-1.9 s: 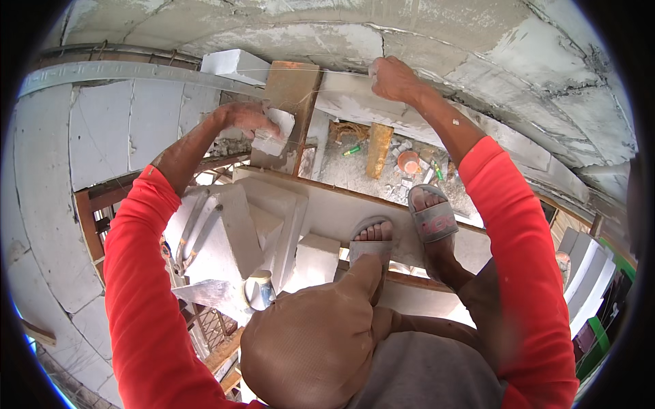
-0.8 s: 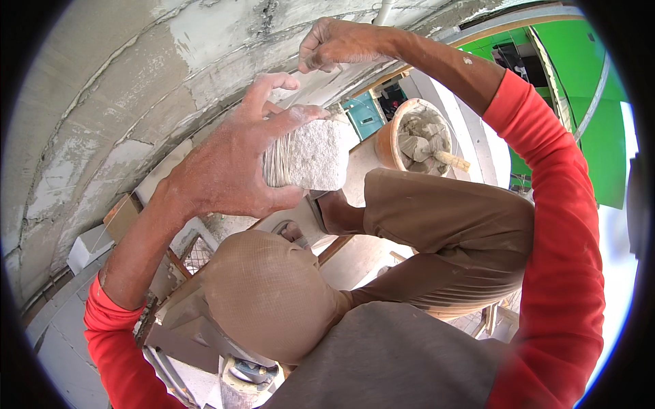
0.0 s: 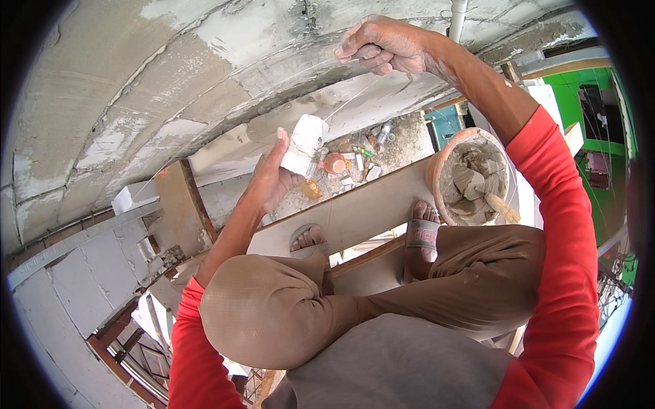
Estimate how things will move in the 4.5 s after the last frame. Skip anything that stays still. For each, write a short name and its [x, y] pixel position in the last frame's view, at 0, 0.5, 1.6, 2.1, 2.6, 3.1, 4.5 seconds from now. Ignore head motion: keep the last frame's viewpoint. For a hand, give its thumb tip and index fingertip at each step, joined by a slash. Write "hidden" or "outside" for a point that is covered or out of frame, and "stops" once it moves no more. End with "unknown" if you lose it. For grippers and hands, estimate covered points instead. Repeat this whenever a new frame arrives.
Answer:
white block spool wound with string: [304, 145] [240, 155] [241, 255] [234, 280] [194, 255] [237, 267] [254, 247]
thin white string line: [348, 101] [313, 140] [285, 151] [305, 169] [307, 148] hidden [343, 154]
left hand: [285, 132]/[306, 138] [218, 157]/[240, 145] [228, 269]/[239, 249] [222, 283]/[240, 266] [185, 256]/[194, 221] [213, 269]/[224, 242] [208, 251]/[242, 223]
right hand: [344, 53]/[342, 60] [367, 110]/[371, 114] [346, 32]/[362, 37] [342, 4]/[365, 8] [380, 63]/[394, 63] [361, 57]/[376, 55] [404, 79]/[423, 83]

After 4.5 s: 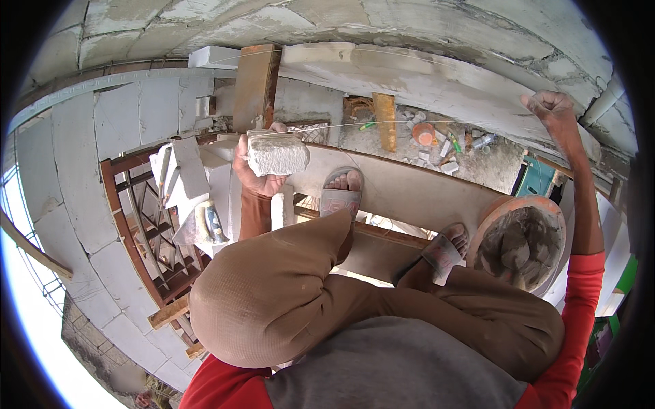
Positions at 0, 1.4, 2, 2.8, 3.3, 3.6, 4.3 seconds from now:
white block spool wound with string: [277, 154] [307, 179] [307, 179] [311, 173] [267, 136] [258, 94] hidden
thin white string line: [420, 122] [430, 153] [414, 141] [532, 137] [560, 113] [606, 126] hidden
left hand: [235, 135]/[283, 127] [358, 155]/[352, 165] [316, 146]/[324, 147] [321, 198]/[313, 158] [240, 114]/[279, 103] [193, 94]/[312, 78] unknown
right hand: [526, 99]/[541, 118] [519, 107]/[527, 127] [514, 113]/[526, 131] [560, 82]/[566, 98] [582, 136]/[580, 137] [600, 143]/[597, 141] unknown

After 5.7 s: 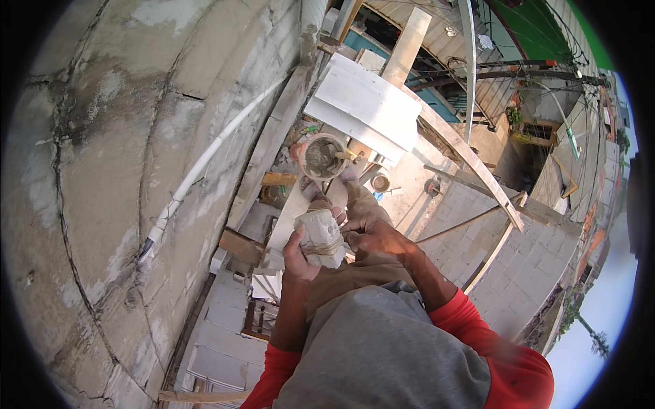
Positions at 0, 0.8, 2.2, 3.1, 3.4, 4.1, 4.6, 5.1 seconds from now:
white block spool wound with string: [320, 238] [305, 304] [304, 293] [295, 244] [288, 231] [286, 146] [341, 87] [372, 63]
orange mortar bucket: [322, 156] [323, 158] [305, 223] stops
left hand: [299, 226]/[326, 209] [284, 295]/[297, 284] [281, 286]/[289, 272] [273, 228]/[284, 225] [267, 215]/[279, 213] [281, 132]/[287, 136] [334, 75]/[338, 81] [362, 58]/[364, 75]
right hand: [350, 241]/[339, 242] [337, 149]/[341, 133] [344, 160]/[350, 155] [344, 114]/[365, 98] [347, 115]/[367, 98] [346, 114]/[368, 98] [350, 105]/[368, 102] [372, 63]/[369, 64]

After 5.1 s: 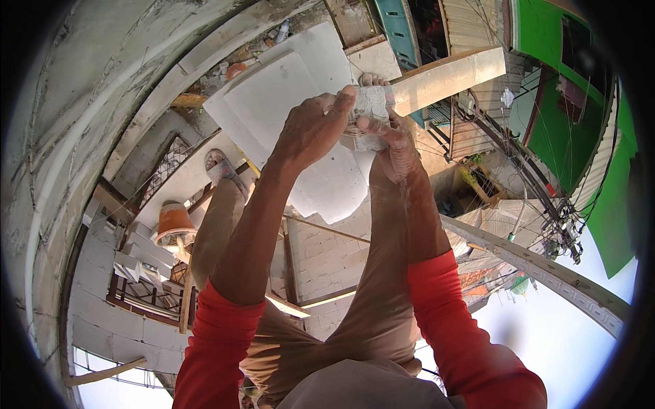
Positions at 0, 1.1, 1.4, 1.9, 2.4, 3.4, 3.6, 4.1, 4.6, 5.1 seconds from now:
white block spool wound with string: [367, 115] [420, 40] outside hidden hidden hidden hidden hidden hidden hidden
left hand: [354, 98]/[335, 119] [382, 30]/[373, 41] outside unknown
right hand: [366, 126]/[362, 102] [418, 54]/[424, 30] [396, 14]/outside outside unknown

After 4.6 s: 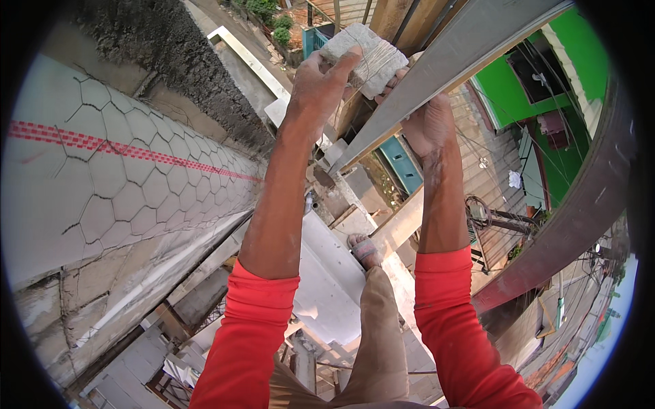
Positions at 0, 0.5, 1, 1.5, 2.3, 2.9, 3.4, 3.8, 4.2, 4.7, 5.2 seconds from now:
white block spool wound with string: [365, 60] [390, 30] [464, 106] [413, 174] [380, 219] [353, 235] [370, 260] [356, 246] [384, 250] [388, 241] [387, 241]
thin white string line: hidden [365, 86] hidden hidden hidden hidden hidden hidden hidden [402, 245] [368, 183]
left hand: [359, 55]/[350, 58] [374, 40]/[363, 22] [414, 69]/[417, 73] [356, 141]/[350, 136] [369, 216]/[365, 216] [337, 231]/[357, 229] [367, 248]/[362, 256] [359, 241]/[346, 249] [394, 254]/[380, 243] [390, 246]/[384, 237] [375, 197]/[383, 205]
right hand: [421, 73]/[399, 67] [452, 57]/[418, 43] [489, 126]/[481, 114] [414, 171]/[427, 173] [377, 210]/[376, 214] [375, 200]/[371, 201] [393, 216]/[389, 222] [413, 237]/[411, 240] [423, 235]/[422, 240] [409, 242]/[412, 250] [403, 223]/[403, 221]

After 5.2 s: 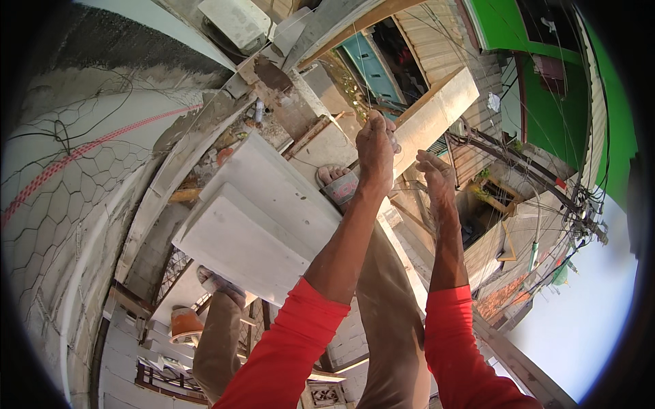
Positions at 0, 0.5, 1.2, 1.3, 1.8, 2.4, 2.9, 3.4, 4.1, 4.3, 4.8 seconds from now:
thin white string line: [363, 82] [369, 85] [281, 144] [270, 130] [270, 107] [267, 79] [312, 39] [303, 37] [302, 74] [299, 49] [292, 58]
left hand: [378, 111]/[392, 128] [365, 113]/[367, 111] [240, 231]/[241, 224] [216, 217]/[214, 209] [240, 158]/[244, 166] [218, 124]/[222, 135] [289, 50]/[282, 55] [285, 41]/[279, 42] [277, 117]/[275, 109] [274, 79]/[268, 67] [279, 84]/[275, 83]
right hand: [420, 162]/[415, 155] [373, 26]/[368, 25] [329, 23]/[326, 26] [337, 26]/[334, 29] [344, 31]/[340, 34] [335, 32]/[329, 33] [325, 28]/[321, 31] [322, 40]/[324, 41] [327, 39]/[330, 44] [326, 37]/[326, 40] [330, 38]/[327, 40]

